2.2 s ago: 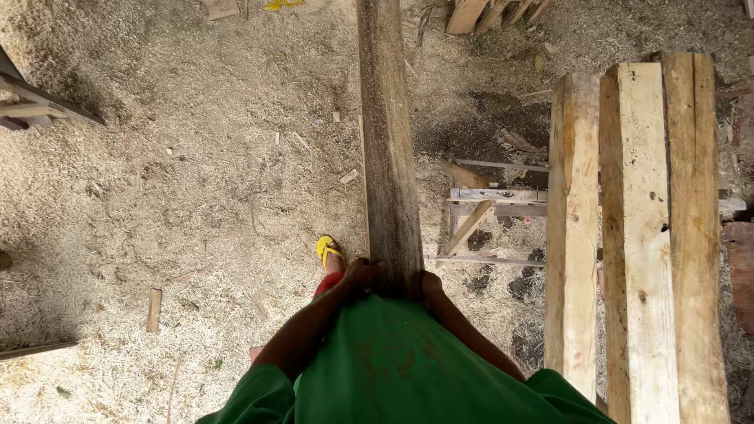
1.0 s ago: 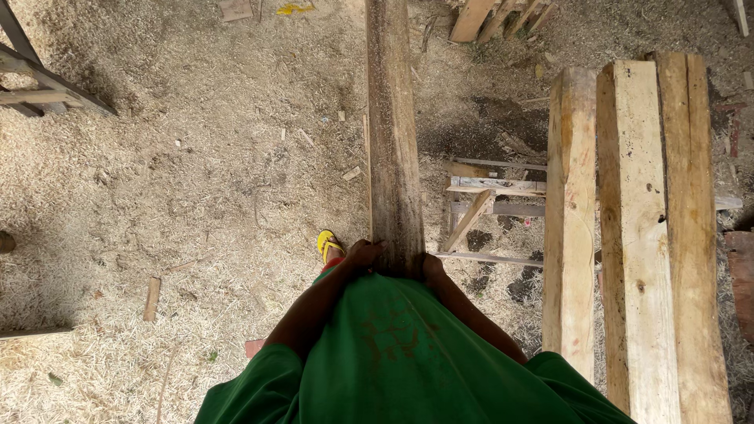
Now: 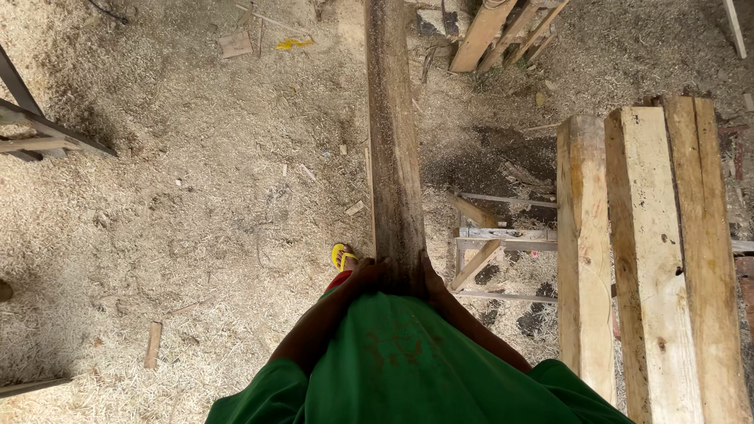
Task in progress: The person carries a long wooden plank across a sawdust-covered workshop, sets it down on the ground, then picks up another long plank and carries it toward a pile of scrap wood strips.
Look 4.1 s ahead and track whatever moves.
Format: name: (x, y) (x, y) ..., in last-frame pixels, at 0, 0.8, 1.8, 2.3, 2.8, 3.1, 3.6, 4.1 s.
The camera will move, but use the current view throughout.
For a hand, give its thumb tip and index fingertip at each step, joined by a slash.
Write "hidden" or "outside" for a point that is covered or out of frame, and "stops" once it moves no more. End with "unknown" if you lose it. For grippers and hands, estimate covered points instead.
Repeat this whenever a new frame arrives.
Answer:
long dark weathered wooden plank: (394, 135) (390, 124) (385, 114) (384, 99) (386, 81) (386, 72) (388, 53) (386, 32)
left hand: (395, 254)/(389, 270) (395, 252)/(394, 245) (386, 235)/(371, 241) (383, 217)/(372, 229) (384, 196)/(371, 206) (385, 183)/(376, 196) (385, 154)/(379, 167) (383, 132)/(380, 147)
right hand: (423, 247)/(400, 248) (420, 233)/(395, 233) (414, 222)/(389, 226) (411, 207)/(388, 215) (415, 189)/(404, 209) (414, 173)/(395, 189) (416, 142)/(397, 162) (414, 119)/(395, 142)

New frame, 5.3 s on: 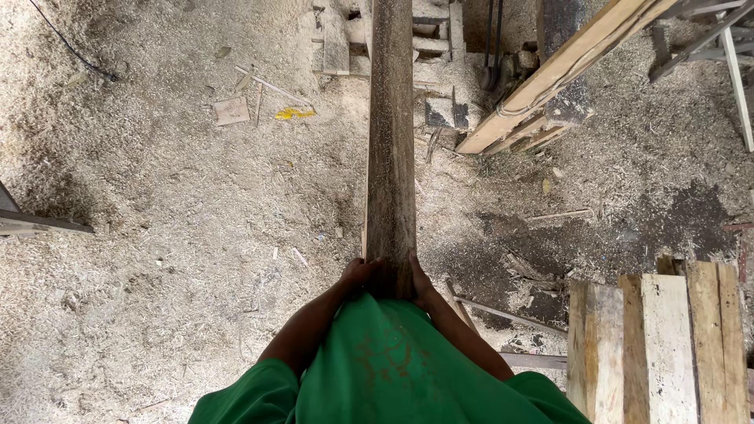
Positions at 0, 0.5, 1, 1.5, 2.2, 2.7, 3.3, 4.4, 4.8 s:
long dark weathered wooden plank: (391, 141) (391, 126) (392, 113) (391, 96) (395, 104) (394, 102) (393, 91) (395, 80) (395, 77)
left hand: (383, 257)/(374, 269) (381, 242)/(370, 252) (382, 227)/(373, 238) (382, 213)/(379, 227) (375, 199)/(378, 216) (372, 191)/(376, 211) (373, 181)/(377, 201) (373, 167)/(378, 188) (373, 163)/(377, 184)
right hand: (413, 250)/(387, 257) (413, 233)/(384, 241) (414, 216)/(387, 226) (413, 207)/(393, 223) (416, 199)/(401, 223) (415, 191)/(404, 215) (414, 180)/(400, 206) (415, 165)/(403, 192) (415, 160)/(402, 187)

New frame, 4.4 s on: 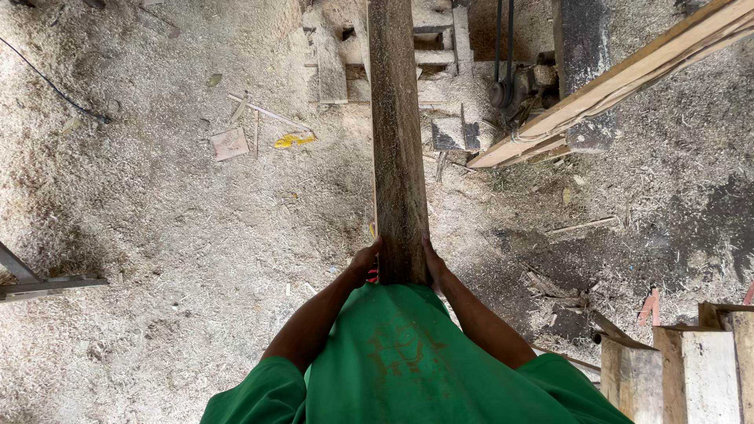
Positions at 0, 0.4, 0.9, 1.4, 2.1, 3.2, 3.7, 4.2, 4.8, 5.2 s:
long dark weathered wooden plank: (397, 137) (397, 132) (396, 127) (396, 125) (396, 119) (397, 129) (397, 161) (399, 138) (398, 114) (396, 110)
left hand: (380, 235)/(387, 251) (380, 231)/(386, 246) (381, 226)/(387, 241) (380, 224)/(382, 239) (381, 219)/(384, 235) (383, 221)/(385, 235) (383, 265)/(388, 281) (386, 240)/(389, 257) (384, 217)/(385, 231) (382, 213)/(386, 228)
right hand: (426, 234)/(414, 254) (426, 229)/(412, 249) (425, 224)/(412, 243) (425, 221)/(412, 240) (425, 216)/(417, 237) (427, 221)/(410, 235) (434, 264)/(422, 260) (433, 238)/(415, 248) (431, 212)/(413, 220) (430, 208)/(413, 217)

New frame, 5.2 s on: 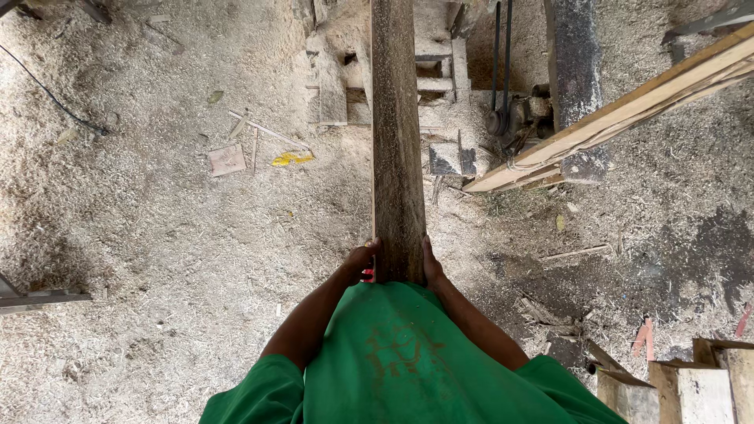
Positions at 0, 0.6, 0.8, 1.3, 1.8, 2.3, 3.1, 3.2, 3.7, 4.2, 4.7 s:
long dark weathered wooden plank: (396, 137) (395, 145) (397, 161) (397, 158) (396, 132) (396, 124) (396, 118) (396, 122) (397, 165) (397, 155) (396, 142)
left hand: (379, 238)/(382, 253) (377, 239)/(383, 255) (380, 260)/(383, 273) (381, 263)/(386, 274) (380, 237)/(381, 252) (380, 228)/(385, 242) (377, 219)/(383, 241) (377, 221)/(381, 238) (380, 260)/(383, 271) (379, 257)/(385, 267) (377, 236)/(383, 249)
right hand: (427, 235)/(409, 243) (427, 240)/(405, 246) (430, 259)/(411, 269) (429, 260)/(413, 277) (427, 233)/(417, 244) (427, 227)/(412, 246) (427, 222)/(408, 241) (427, 224)/(414, 244) (426, 255)/(411, 280) (427, 248)/(412, 269) (426, 229)/(412, 251)

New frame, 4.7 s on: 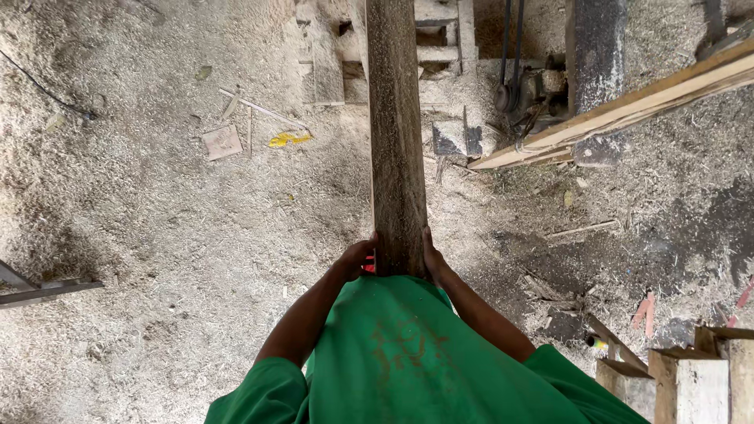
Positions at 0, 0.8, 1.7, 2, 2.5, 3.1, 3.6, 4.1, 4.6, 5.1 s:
long dark weathered wooden plank: (396, 134) (395, 118) (395, 107) (394, 106) (394, 104) (394, 102) (393, 98) (393, 96) stops
left hand: (377, 235)/(384, 247) (377, 226)/(383, 235) (376, 211)/(385, 226) (376, 210)/(385, 223) (376, 207)/(385, 219) (374, 202)/(383, 216) (375, 199)/(383, 213) (375, 196)/(383, 209) (374, 192)/(383, 206) (374, 190)/(382, 205)
right hand: (428, 229)/(413, 247) (427, 217)/(413, 237) (427, 207)/(413, 227) (427, 205)/(413, 227) (426, 202)/(414, 224) (427, 197)/(417, 222) (426, 195)/(416, 217) (425, 191)/(417, 211) stops

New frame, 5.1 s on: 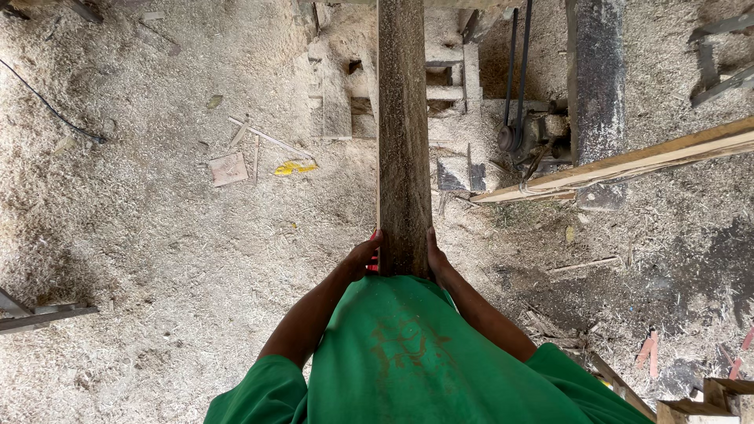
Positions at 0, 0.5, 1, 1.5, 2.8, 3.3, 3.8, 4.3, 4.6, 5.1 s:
long dark weathered wooden plank: (403, 134) (403, 132) (402, 128) (403, 126) (404, 119) (402, 116) (403, 114) (405, 123) (403, 118) (404, 131)
left hand: (381, 231)/(388, 244) (381, 228)/(388, 241) (381, 225)/(388, 239) (382, 220)/(388, 235) (381, 214)/(387, 227) (381, 209)/(388, 226) (384, 206)/(390, 221) (384, 211)/(389, 227) (383, 216)/(385, 229) (391, 224)/(389, 233)
right hand: (432, 229)/(421, 248) (432, 226)/(419, 242) (432, 223)/(424, 240) (432, 219)/(424, 237) (433, 210)/(421, 230) (433, 206)/(424, 224) (433, 202)/(417, 222) (436, 211)/(415, 236) (435, 210)/(414, 225) (437, 217)/(418, 231)

